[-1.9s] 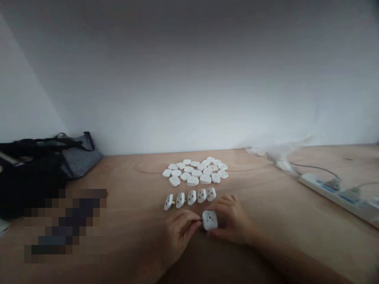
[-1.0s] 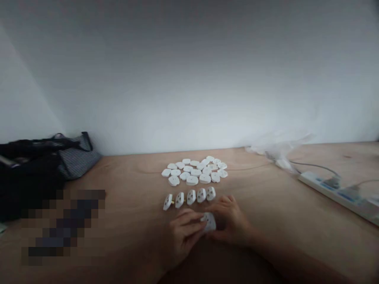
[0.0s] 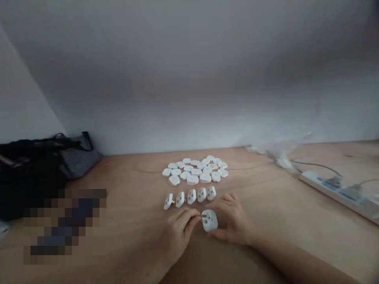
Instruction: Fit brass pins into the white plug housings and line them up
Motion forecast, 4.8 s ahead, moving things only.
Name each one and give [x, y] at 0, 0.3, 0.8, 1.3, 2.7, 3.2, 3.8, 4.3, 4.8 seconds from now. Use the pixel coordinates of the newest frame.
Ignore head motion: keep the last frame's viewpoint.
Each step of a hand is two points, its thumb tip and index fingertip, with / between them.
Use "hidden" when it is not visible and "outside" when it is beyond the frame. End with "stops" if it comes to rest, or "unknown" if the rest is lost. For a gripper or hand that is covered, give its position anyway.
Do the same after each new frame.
white plug housing: [210, 220] [208, 222] [206, 226] [209, 222] [204, 225] [203, 224] [205, 227] [207, 229] [206, 225]
brass pin: hidden hidden hidden hidden [214, 208] [209, 223] [207, 227] [208, 227] [208, 224]
left hand: [197, 217]/[200, 217] [199, 217]/[200, 220] [200, 220]/[202, 219] [206, 242]/[208, 213] [205, 238]/[205, 213] [207, 236]/[203, 213] [208, 240]/[206, 215] [209, 242]/[208, 216] [209, 241]/[205, 213]
right hand: [210, 236]/[207, 210] [208, 238]/[204, 212] [205, 243]/[203, 212] [207, 242]/[206, 205] [217, 212]/[216, 215] [208, 224]/[209, 220] [207, 229]/[205, 225] [206, 228]/[208, 223] [214, 251]/[202, 219]

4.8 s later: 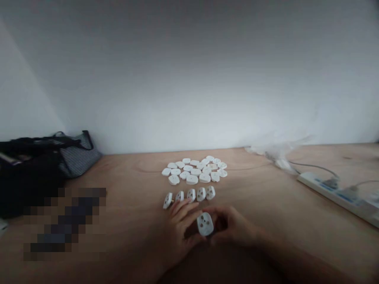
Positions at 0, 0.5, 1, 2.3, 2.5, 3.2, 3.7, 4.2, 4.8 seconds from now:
white plug housing: [205, 224] [219, 199] [219, 192] stops
white plug housing: [168, 200] [168, 200] [168, 200] [168, 200] [167, 201] [185, 215] [190, 215] [190, 214] [164, 199]
left hand: [208, 239]/[204, 212] [207, 239]/[205, 215] [204, 245]/[210, 223] [194, 236]/[197, 224] [174, 205]/[176, 197] [188, 223]/[186, 204] [193, 224]/[195, 208] [193, 223]/[196, 212] [168, 205]/[165, 185]
right hand: [213, 250]/[201, 218] [219, 207]/[216, 194] [220, 199]/[218, 182] [214, 248]/[201, 216] stops

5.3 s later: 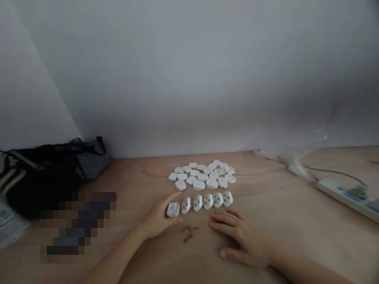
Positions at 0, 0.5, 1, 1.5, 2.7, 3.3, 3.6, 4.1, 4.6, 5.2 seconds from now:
white plug housing: [186, 206] [192, 214] [204, 226] [199, 221] [186, 207] stops
white plug housing: [198, 203] [198, 203] [198, 203] [198, 203] [198, 203] [207, 222] [210, 223] [210, 221] [195, 205] [196, 206]
left hand: [182, 218]/[183, 193] [197, 223]/[198, 206] [205, 240]/[206, 219] [202, 232]/[198, 210] [201, 215]/[204, 191] [208, 233]/[208, 218] [213, 233]/[210, 219] [214, 236]/[209, 214] [199, 216]/[197, 194] [196, 216]/[199, 208]
right hand: [224, 262]/[209, 225] [225, 262]/[211, 223] [225, 256]/[209, 217] [225, 257]/[210, 222] [226, 258]/[210, 224] [226, 253]/[216, 214] [226, 250]/[217, 212] [226, 249]/[212, 224] [228, 247]/[213, 223] [225, 231]/[216, 218]

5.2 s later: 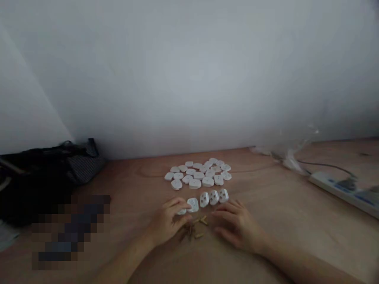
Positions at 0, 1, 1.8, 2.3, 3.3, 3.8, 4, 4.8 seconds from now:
white plug housing: [204, 200] [216, 204] [216, 224] [214, 224] [205, 199] [203, 204] stops
white plug housing: [214, 197] [214, 197] [214, 197] [214, 197] [214, 197] [213, 197] [213, 193] [219, 221]
left hand: [191, 214]/[194, 207] [201, 251]/[210, 226] [191, 238]/[192, 225] [188, 240]/[190, 225] [186, 227]/[190, 209] [188, 228]/[193, 210] [188, 228]/[193, 210] [186, 225]/[190, 208]
right hand: [220, 229]/[211, 216] [217, 213]/[215, 194] [219, 238]/[206, 214] [218, 237]/[208, 215] [206, 207]/[205, 199] [214, 207]/[209, 191] [215, 201]/[213, 186] [225, 235]/[216, 213]

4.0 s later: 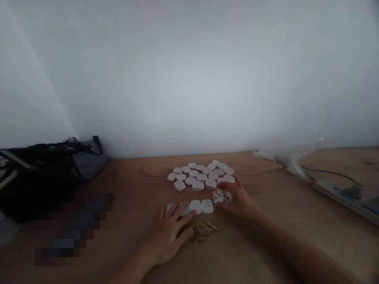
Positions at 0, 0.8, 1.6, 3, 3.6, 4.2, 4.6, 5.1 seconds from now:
white plug housing: [227, 197] [227, 197] [227, 197] hidden [228, 200] [231, 213] [230, 225] [238, 205]
white plug housing: [218, 196] [225, 225] [224, 223] [217, 203] [221, 204] stops
right hand: [219, 204]/[218, 189] [230, 239]/[221, 216] [229, 236]/[221, 220] [216, 214]/[214, 196] [229, 209]/[227, 196] [236, 222]/[224, 204] [236, 240]/[224, 213] [237, 213]/[234, 202]

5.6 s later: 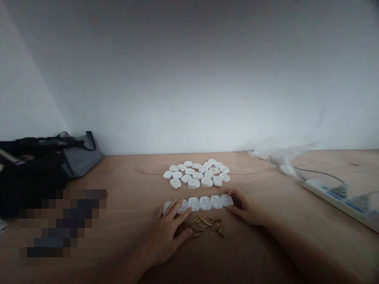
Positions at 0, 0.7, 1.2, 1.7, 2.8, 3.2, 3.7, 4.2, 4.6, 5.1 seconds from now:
white plug housing: [169, 207] [169, 207] [169, 207] [170, 208] [207, 226] stops
left hand: [190, 231]/[192, 209] [207, 277]/[213, 229] [203, 273]/[207, 225] [171, 215]/[174, 196] [199, 243]/[194, 228] [193, 233]/[190, 234] [194, 226]/[197, 225] [199, 229]/[204, 234] [201, 231]/[204, 233] [201, 236]/[203, 230]
right hand: [230, 207]/[228, 197] [226, 266]/[209, 218] [229, 276]/[208, 226] [224, 271]/[205, 225] [207, 245]/[202, 220] [209, 247]/[202, 221] [209, 246]/[202, 221] [207, 248]/[202, 221] [207, 248]/[202, 221] [205, 244]/[202, 220]

